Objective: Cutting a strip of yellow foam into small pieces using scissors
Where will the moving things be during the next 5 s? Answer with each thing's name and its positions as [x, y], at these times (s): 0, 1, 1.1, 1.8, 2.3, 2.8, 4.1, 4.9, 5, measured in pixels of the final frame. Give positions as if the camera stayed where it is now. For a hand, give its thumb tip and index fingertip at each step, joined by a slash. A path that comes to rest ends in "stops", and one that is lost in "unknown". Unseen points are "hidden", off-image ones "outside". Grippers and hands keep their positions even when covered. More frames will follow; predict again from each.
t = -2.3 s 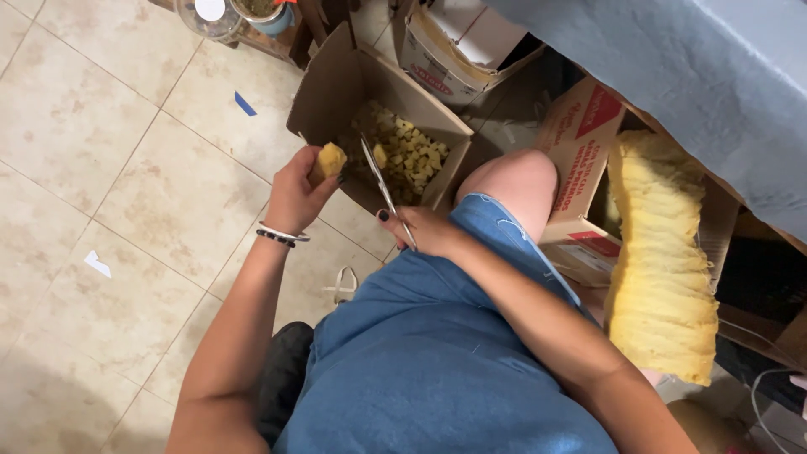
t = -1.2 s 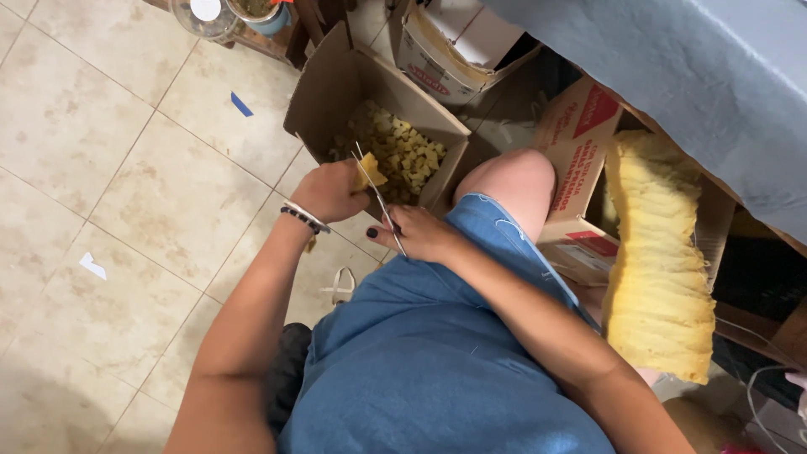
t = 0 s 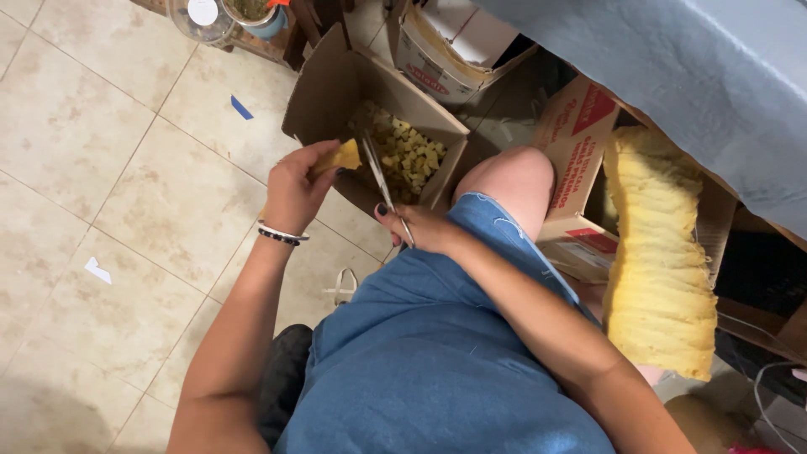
small yellow foam strip: [338, 159] [355, 168] [345, 170] [336, 179] [343, 169] [352, 159] [333, 162] [340, 164] [345, 165]
left hand: [337, 173]/[339, 144] [364, 183]/[364, 155] [357, 183]/[354, 154] [344, 191]/[334, 160] [356, 186]/[357, 115] [357, 177]/[358, 92] [316, 174]/[313, 158] [328, 170]/[328, 165] [331, 169]/[333, 166]
right hand: [376, 213]/[393, 240] [378, 217]/[397, 236] [374, 217]/[399, 239] [385, 211]/[399, 233] [369, 232]/[388, 238] [373, 223]/[392, 237] [376, 214]/[397, 239] [378, 219]/[397, 240] [373, 226]/[389, 238]

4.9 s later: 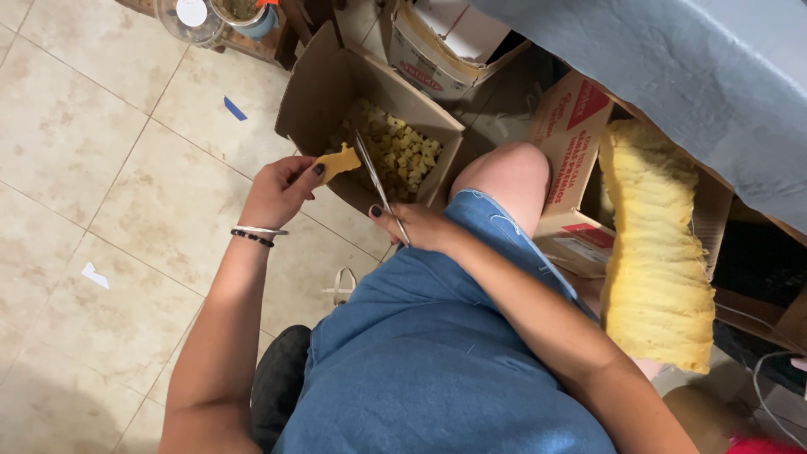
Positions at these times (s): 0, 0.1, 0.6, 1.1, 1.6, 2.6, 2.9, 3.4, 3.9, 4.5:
small yellow foam strip: [334, 164] [339, 165] [340, 165] [346, 171] [345, 168] [340, 165] [339, 170] [331, 171] [354, 170] [337, 167]
left hand: [322, 170]/[322, 165] [325, 169]/[327, 166] [329, 169]/[332, 167] [338, 173]/[337, 166] [351, 181]/[349, 160] [348, 178]/[339, 157] [343, 183]/[328, 152] [334, 186]/[325, 156] [358, 186]/[352, 163] [339, 181]/[323, 144]

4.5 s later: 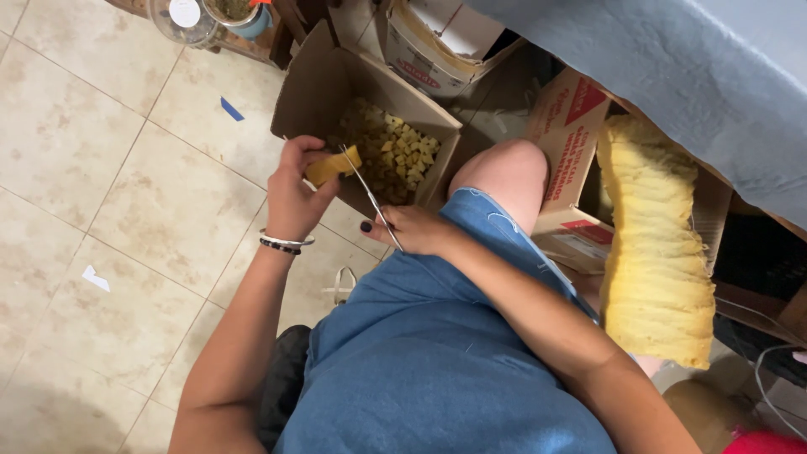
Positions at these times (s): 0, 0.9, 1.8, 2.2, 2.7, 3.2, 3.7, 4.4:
small yellow foam strip: [333, 166] [348, 166] [337, 165] [351, 167] [346, 164] [345, 170] [338, 160] [349, 168]
left hand: [334, 180]/[318, 143] [351, 180]/[339, 157] [334, 177]/[330, 158] [351, 178]/[343, 162] [338, 169]/[336, 152] [337, 173]/[329, 163] [335, 168]/[325, 155] [349, 177]/[345, 165]
right hand: [364, 230]/[381, 232] [371, 214]/[391, 238] [367, 219]/[391, 240] [369, 220]/[391, 243] [368, 229]/[384, 239] [361, 227]/[393, 244] [369, 226]/[389, 242] [368, 223]/[396, 243]

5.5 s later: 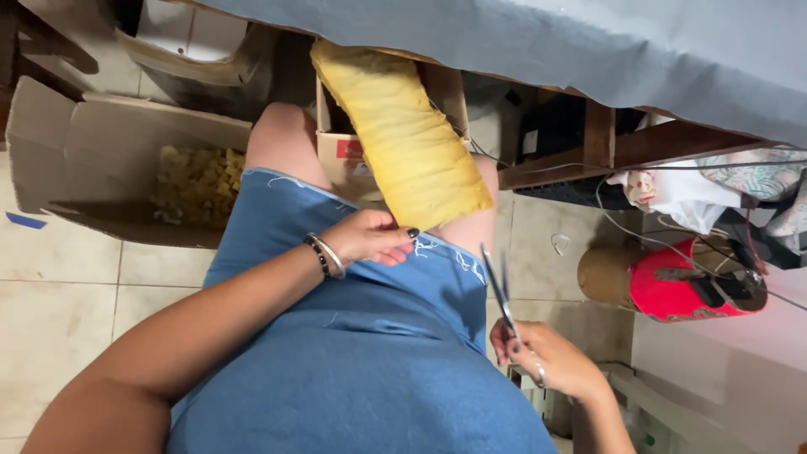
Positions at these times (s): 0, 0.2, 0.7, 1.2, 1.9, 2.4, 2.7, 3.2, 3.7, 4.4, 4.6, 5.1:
metal scissors: [508, 319] [470, 295] [429, 259] [424, 243] [426, 242] [429, 258] [435, 254] [442, 266] [417, 238] [422, 245] [428, 250] [406, 216]
large yellow foam sheet: [403, 136] [408, 136] [395, 123] [394, 118] [393, 115] [395, 131] [394, 133] [394, 135] [397, 141] [394, 141] [394, 143] [383, 139]
left hand: [411, 235]/[409, 238] [413, 215]/[417, 224] [409, 219]/[408, 224] [407, 219]/[408, 219] [416, 202]/[408, 210] [412, 223]/[408, 232] [412, 221]/[408, 230] [401, 206]/[394, 216] [403, 225]/[402, 229] [389, 191]/[384, 200] [389, 196]/[383, 202] [396, 206]/[393, 212]
right hand: [506, 340]/[506, 356] [463, 318]/[473, 331] [419, 277]/[433, 295] [411, 256]/[422, 283] [408, 261]/[422, 279] [416, 279]/[425, 288] [423, 278]/[438, 299] [424, 285]/[444, 304] [404, 255]/[417, 284] [411, 267]/[431, 291] [423, 266]/[433, 300] [399, 234]/[422, 264]

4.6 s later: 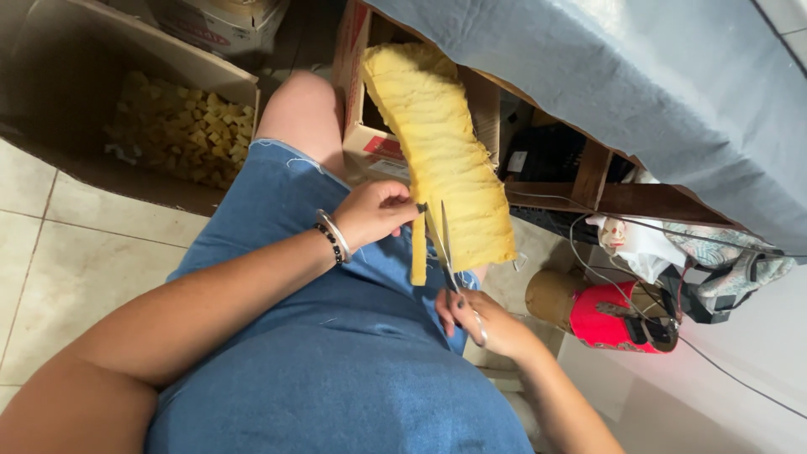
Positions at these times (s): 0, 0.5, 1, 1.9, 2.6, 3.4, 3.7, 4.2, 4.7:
metal scissors: [453, 277] [438, 239] [433, 243] [424, 209] [414, 184] [407, 177] [406, 182] [405, 186] [434, 262]
large yellow foam sheet: [439, 160] [429, 153] [425, 150] [416, 139] [409, 134] [403, 130] [402, 129] [403, 132] [14, 71]
left hand: [421, 212]/[411, 215] [427, 224]/[420, 229] [416, 197]/[406, 202] [386, 158]/[379, 151] [376, 136]/[377, 146] [373, 141]/[373, 150] [357, 114]/[350, 119] [361, 105]/[348, 87] outside
right hand: [448, 294]/[446, 326] [431, 258]/[442, 289] [421, 265]/[438, 296] [418, 230]/[437, 253] [410, 206]/[427, 225] [401, 207]/[417, 220] [391, 203]/[411, 217] [390, 214]/[414, 231] [440, 328]/[477, 294]

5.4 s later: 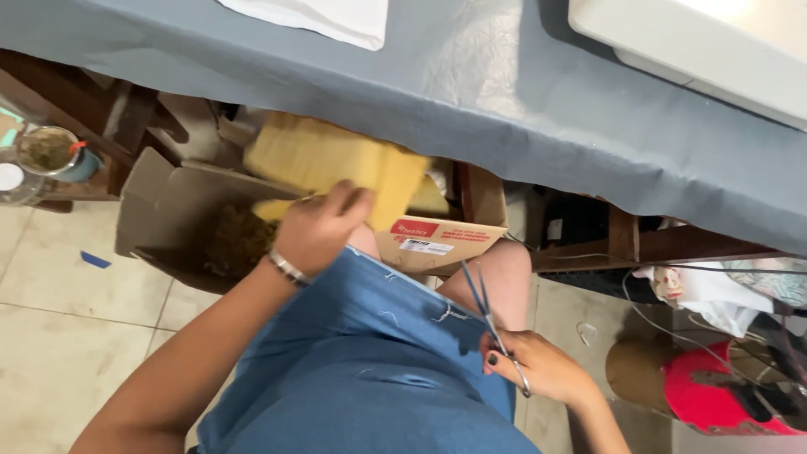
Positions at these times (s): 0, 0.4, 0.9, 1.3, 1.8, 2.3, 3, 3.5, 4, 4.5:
metal scissors: [492, 328] [459, 303] [449, 295] [442, 292] [428, 274] [429, 278] [431, 279] [422, 260] [433, 275] [426, 262]
large yellow foam sheet: [338, 164] [428, 192] [430, 195] [432, 196] [431, 199] [431, 201] [425, 197] [424, 196] [420, 197] [412, 193]
left hand: [344, 207]/[369, 192] [415, 227]/[424, 221] [408, 234]/[391, 242] [413, 241]/[412, 249] [414, 249]/[415, 253] [415, 252]/[415, 259] [410, 246]/[408, 251] [408, 239]/[407, 249] [407, 232]/[404, 241] [401, 231]/[399, 240]
right hand: [484, 355]/[489, 365] [449, 324]/[462, 338] [438, 311]/[452, 333] [429, 307]/[446, 328] [414, 283]/[422, 308] [418, 288]/[423, 311] [416, 295]/[433, 322] [412, 270]/[422, 297] [417, 285]/[435, 310] [415, 275]/[427, 304]

